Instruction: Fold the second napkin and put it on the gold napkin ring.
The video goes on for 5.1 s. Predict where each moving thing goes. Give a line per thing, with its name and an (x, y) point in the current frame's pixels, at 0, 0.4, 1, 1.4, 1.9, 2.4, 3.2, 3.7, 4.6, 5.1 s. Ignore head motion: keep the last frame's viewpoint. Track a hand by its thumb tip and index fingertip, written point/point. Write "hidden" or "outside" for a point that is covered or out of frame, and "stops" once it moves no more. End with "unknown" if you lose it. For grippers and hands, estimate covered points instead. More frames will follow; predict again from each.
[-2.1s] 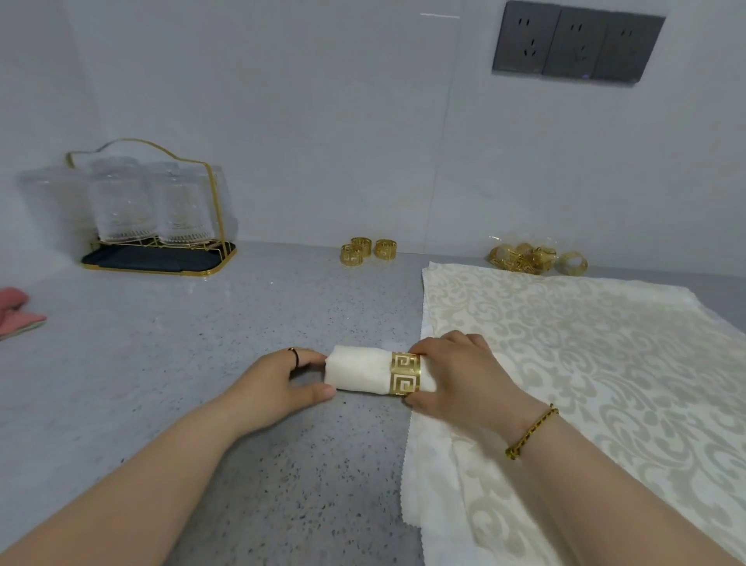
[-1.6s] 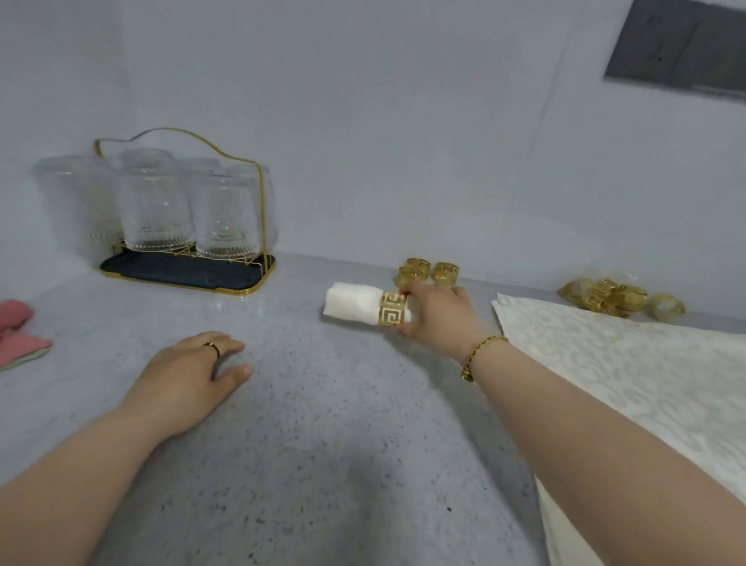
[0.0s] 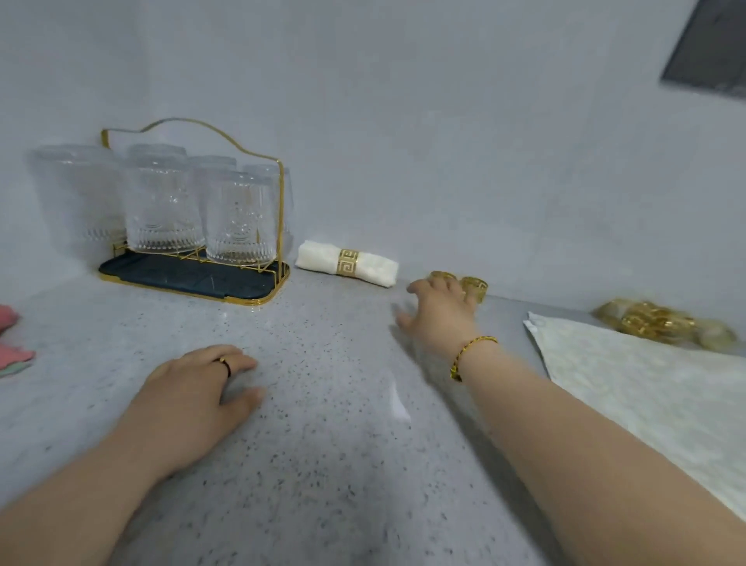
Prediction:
white damask napkin: (664, 403) (664, 403) (664, 403) outside outside outside (619, 550) (601, 526) (604, 533) (514, 488)
left hand: (267, 373)/(268, 341) (275, 404)/(278, 394) unknown
right hand: (396, 307)/(406, 280) outside/(679, 485) outside outside outside unknown

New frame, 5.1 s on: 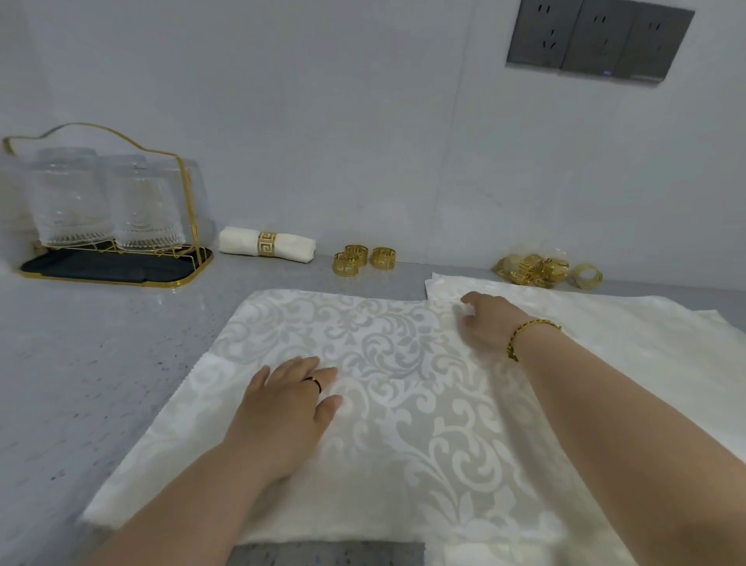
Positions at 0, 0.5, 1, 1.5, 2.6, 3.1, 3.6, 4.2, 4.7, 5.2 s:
white damask napkin: (379, 403) (369, 404) (407, 429) (434, 456) (399, 453) (445, 440) (423, 442) (397, 453) (347, 539) (503, 476)
left hand: (337, 376)/(338, 343) (335, 375)/(333, 331) (305, 416)/(308, 301) (260, 488)/(295, 452) (347, 408)/(338, 364) (292, 385)/(278, 346) (231, 387)/(210, 382) (118, 458)/(125, 463) (274, 321)/(269, 328) (458, 415)/(484, 427)
right hand: (469, 313)/(462, 295) (462, 296)/(457, 291) (529, 372)/(530, 370) outside/(566, 554) (388, 400)/(384, 356) (361, 410)/(383, 371) (359, 412)/(377, 370) (308, 440)/(314, 391) (321, 322)/(293, 344) (543, 361)/(552, 375)

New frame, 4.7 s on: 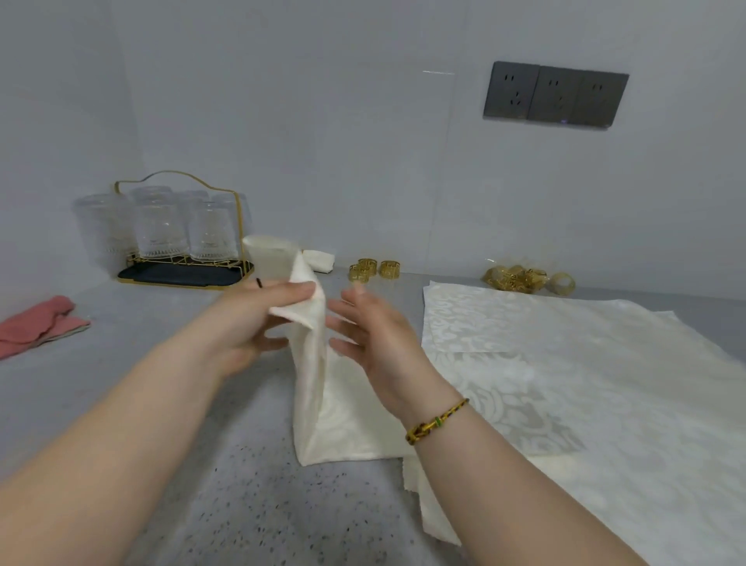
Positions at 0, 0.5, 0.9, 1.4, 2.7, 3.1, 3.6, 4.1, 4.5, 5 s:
white damask napkin: (356, 403) (450, 386) (466, 402) (454, 404) (442, 392) (446, 395) (415, 379) (396, 381) (383, 383) (379, 380)
left hand: (317, 288)/(315, 291) (422, 348)/(434, 351) (432, 438)/(426, 376) (425, 428)/(417, 393) (480, 449)/(490, 411) (352, 473)/(384, 467) (441, 458)/(441, 460) (370, 419)/(401, 423) (334, 401)/(336, 407) (330, 392)/(322, 394)
right hand: (342, 289)/(327, 300) (482, 323)/(484, 329) (519, 390)/(544, 395) (509, 383)/(518, 371) (491, 378)/(504, 382) (504, 394)/(495, 379) (476, 444)/(456, 399) (474, 443)/(455, 410) (450, 423)/(444, 433) (430, 394)/(441, 400)

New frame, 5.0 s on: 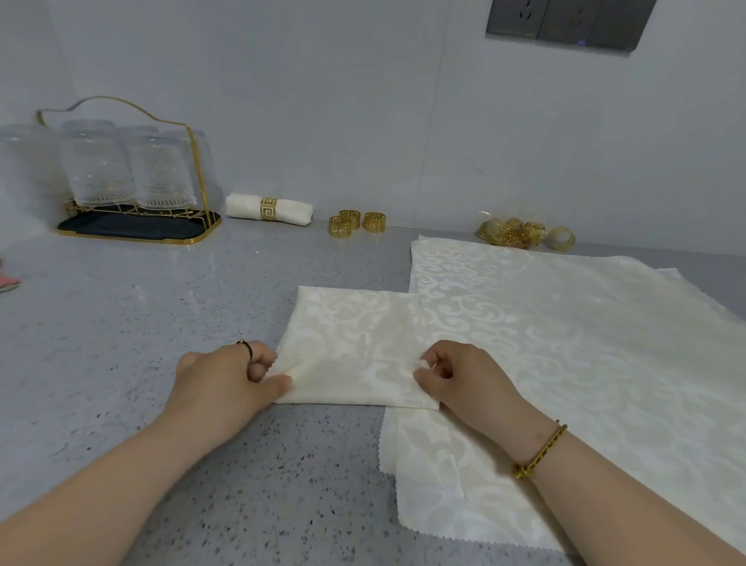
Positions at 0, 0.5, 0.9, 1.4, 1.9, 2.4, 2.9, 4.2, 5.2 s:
white damask napkin: (353, 348) (359, 347) (353, 348) (355, 333) (355, 328) (355, 323) (346, 361) (356, 345) (341, 341)
left hand: (296, 362)/(285, 365) (297, 385)/(311, 395) (274, 413)/(308, 363) (299, 339)/(305, 332) (308, 331)/(296, 307) (314, 349)/(323, 301) (284, 385)/(305, 348) (354, 355)/(365, 312) (372, 361)/(370, 346)
right hand: (412, 363)/(424, 371) (423, 382)/(410, 381) (411, 407)/(401, 357) (412, 356)/(457, 371) (409, 334)/(427, 340) (405, 352)/(398, 318) (417, 378)/(395, 363) (394, 324)/(403, 313) (382, 341)/(382, 335)

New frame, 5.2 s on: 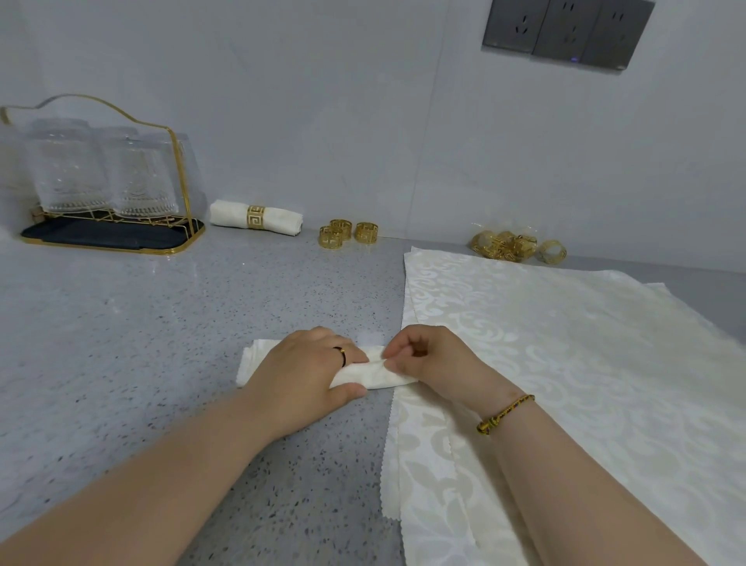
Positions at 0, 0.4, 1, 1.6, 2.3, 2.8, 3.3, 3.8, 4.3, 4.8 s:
white damask napkin: (338, 365) (342, 364) (281, 342) (254, 327) (257, 329) (319, 338) (327, 348) (317, 350) (347, 343) (342, 342)
gold napkin ring: (331, 237) (331, 237) (331, 237) (326, 235) (344, 250) (396, 307) (371, 335) (362, 346) (352, 340) (346, 340)
left hand: (372, 389)/(367, 369) (375, 353)/(371, 320) (329, 315)/(325, 308) (299, 299)/(307, 293) (297, 300)/(300, 291) (352, 329)/(361, 321) (363, 342)/(357, 323) (389, 370)/(374, 328) (367, 364)/(348, 351) (360, 367)/(342, 341)
right hand: (381, 363)/(382, 358) (386, 350)/(377, 345) (399, 310)/(394, 319) (345, 241)/(341, 223) (352, 259)/(355, 267) (395, 322)/(410, 294) (378, 326)/(381, 322) (371, 344)/(380, 342) (401, 326)/(407, 331) (392, 325)/(403, 348)

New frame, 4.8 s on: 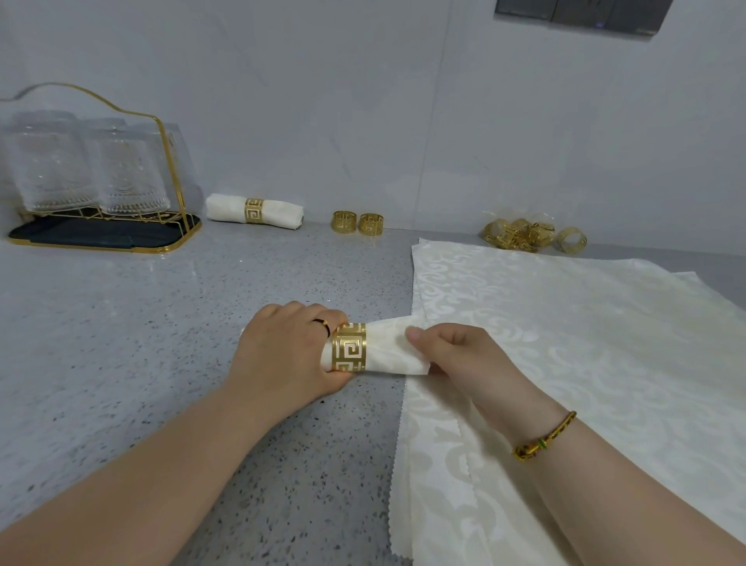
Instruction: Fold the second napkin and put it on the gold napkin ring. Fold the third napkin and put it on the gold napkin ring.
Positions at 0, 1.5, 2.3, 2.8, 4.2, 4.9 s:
white damask napkin: (344, 348) (382, 364) (390, 369) (328, 308) (230, 217) (231, 214)
gold napkin ring: (349, 348) (396, 366) (396, 366) (340, 312) (239, 219) (234, 216)
left hand: (364, 375)/(345, 346) (326, 350)/(325, 330) (364, 400)/(347, 330) (219, 309)/(216, 288) (197, 292)/(203, 277) (202, 326)/(204, 306)
right hand: (399, 329)/(412, 354) (380, 375)/(375, 333) (385, 394)/(388, 317) (342, 330)/(348, 294) (247, 231)/(264, 197) (430, 444)/(438, 378)

